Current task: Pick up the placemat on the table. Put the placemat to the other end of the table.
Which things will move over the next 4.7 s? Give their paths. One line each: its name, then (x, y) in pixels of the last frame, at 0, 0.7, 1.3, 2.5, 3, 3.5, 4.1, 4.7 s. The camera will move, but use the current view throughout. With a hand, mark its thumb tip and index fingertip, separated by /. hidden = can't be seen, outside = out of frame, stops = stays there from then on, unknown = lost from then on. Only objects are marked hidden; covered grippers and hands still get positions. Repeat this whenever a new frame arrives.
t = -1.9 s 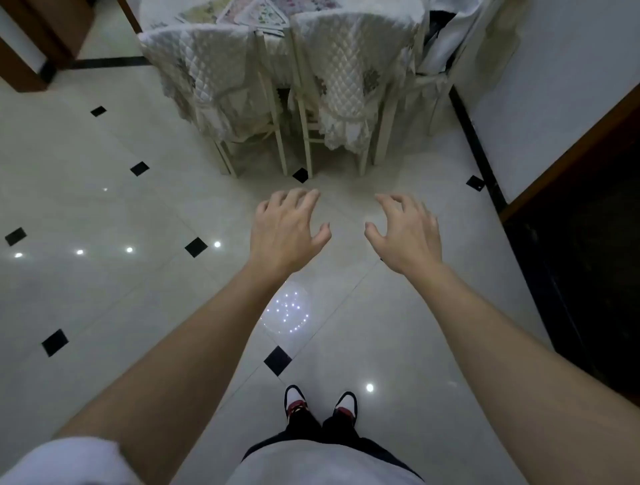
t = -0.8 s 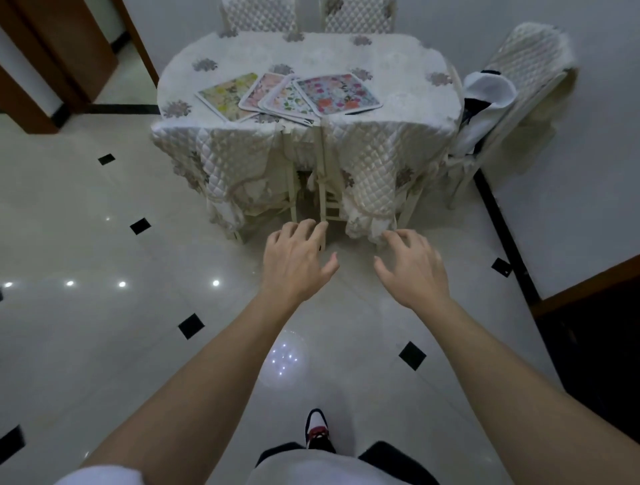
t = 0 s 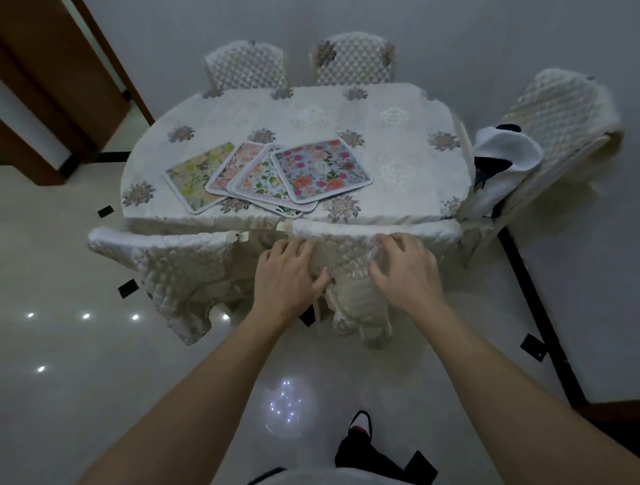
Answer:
blue placemat with pink roses: (321, 170) (321, 170) (321, 170) (319, 164) (334, 137) (329, 138) (254, 176) (120, 245)
left hand: (325, 268)/(311, 241) (329, 192)/(317, 179) (303, 151)/(293, 147) (280, 160)/(284, 166) (288, 128)/(292, 139) (278, 126)/(283, 138) (188, 187)/(199, 197) (35, 297)/(61, 305)
right hand: (374, 262)/(382, 240) (372, 191)/(378, 176) (350, 156)/(357, 146) (345, 146)/(350, 155) (373, 117)/(374, 132) (372, 120)/(371, 135) (285, 140)/(289, 157) (140, 187)/(157, 205)

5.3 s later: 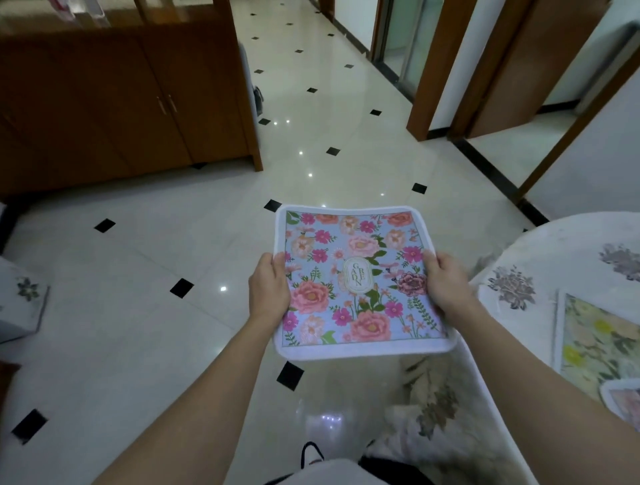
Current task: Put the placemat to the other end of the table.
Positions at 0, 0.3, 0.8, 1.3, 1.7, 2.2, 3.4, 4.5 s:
blue placemat with pink roses: (357, 276) (344, 231) (386, 150) (428, 125) (455, 94) (494, 87) outside outside
left hand: (279, 253)/(286, 269) (278, 211)/(283, 228) (339, 128)/(340, 142) (392, 100)/(391, 113) (429, 74)/(426, 85) (477, 67)/(471, 75) outside outside
right hand: (425, 251)/(417, 272) (401, 209)/(397, 228) (436, 145)/(429, 161) (473, 129)/(464, 144) (494, 100)/(484, 115) (532, 100)/(520, 113) outside outside

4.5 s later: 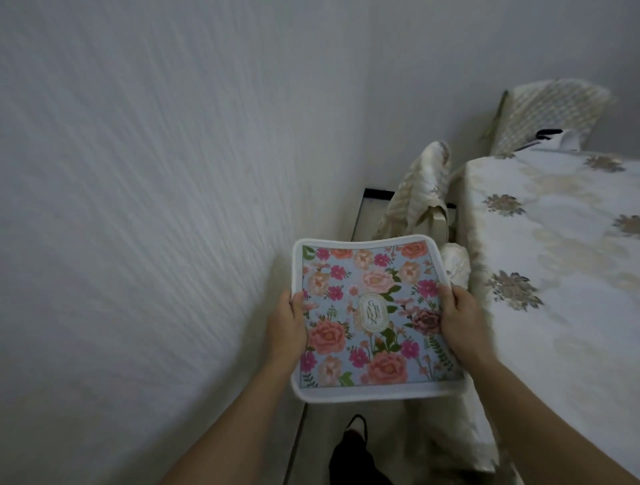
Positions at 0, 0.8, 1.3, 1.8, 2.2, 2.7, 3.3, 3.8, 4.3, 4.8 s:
blue placemat with pink roses: (373, 314) (406, 210) (411, 170) (427, 150) (464, 135) (509, 153) (529, 196) (526, 204) stops
left hand: (297, 294)/(306, 304) (356, 190)/(359, 202) (371, 152)/(373, 164) (392, 135)/(393, 144) (437, 114)/(437, 123) (496, 128)/(489, 138) (533, 173)/(521, 176) (530, 182)/(520, 180) (525, 181)/(519, 180) (524, 198)/(545, 195)
right hand: (443, 285)/(434, 303) (461, 198)/(453, 213) (459, 166)/(453, 178) (472, 149)/(464, 161) (506, 142)/(495, 153) (550, 169)/(534, 181) (554, 222)/(538, 227) (549, 231)/(534, 236) (541, 228)/(532, 234) (523, 206)/(547, 214)

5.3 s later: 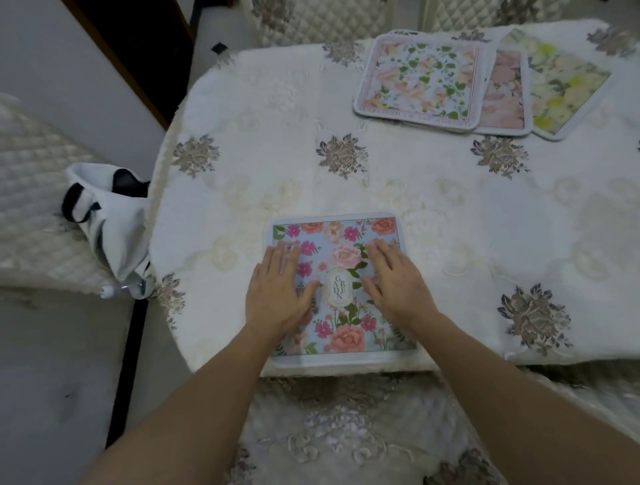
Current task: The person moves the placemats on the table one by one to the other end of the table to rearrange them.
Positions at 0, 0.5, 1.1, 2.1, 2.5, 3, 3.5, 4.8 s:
left hand: (315, 278)/(293, 244) (322, 286)/(306, 247) (419, 305)/(410, 256) outside outside outside outside outside
right hand: (363, 277)/(371, 248) (365, 275)/(367, 244) (472, 313)/(485, 274) outside outside outside outside outside

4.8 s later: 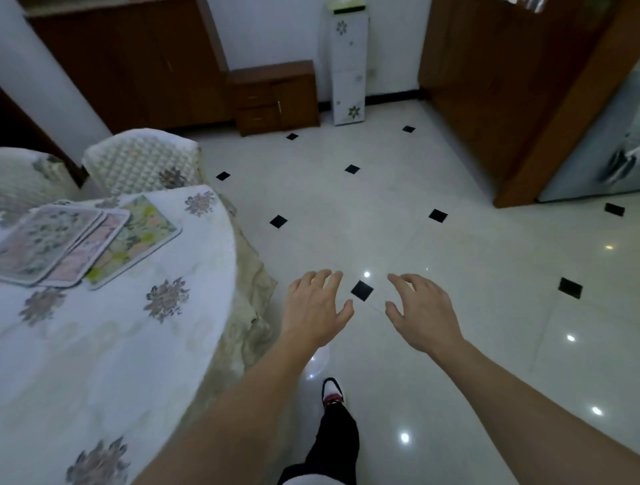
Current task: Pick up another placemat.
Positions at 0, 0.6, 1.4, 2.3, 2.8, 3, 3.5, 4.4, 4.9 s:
left hand: (348, 300)/(336, 278) (288, 187)/(279, 178) (257, 112)/(245, 111) (161, 95)/(150, 98) (113, 104)/(100, 109) (83, 105)/(69, 111) (44, 135)/(32, 147) (48, 219)/(60, 233) (60, 235)/(70, 244)
right hand: (391, 304)/(394, 278) (317, 183)/(318, 169) (279, 106)/(276, 101) (173, 85)/(168, 83) (123, 98)/(116, 98) (91, 97)/(81, 99) (31, 126)/(16, 132) outside (4, 229)/outside

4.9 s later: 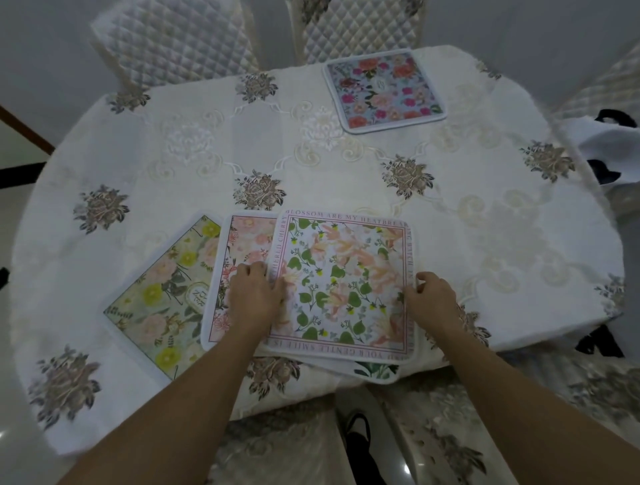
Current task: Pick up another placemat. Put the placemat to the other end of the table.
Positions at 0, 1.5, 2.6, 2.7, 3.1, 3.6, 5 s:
pink-bordered placemat with green leaves: (342, 284) (344, 310) outside outside outside outside outside
left hand: (280, 278)/(262, 269) (240, 284)/(245, 300) outside outside outside outside outside
right hand: (404, 286)/(414, 280) (448, 282)/(438, 295) outside outside outside outside outside

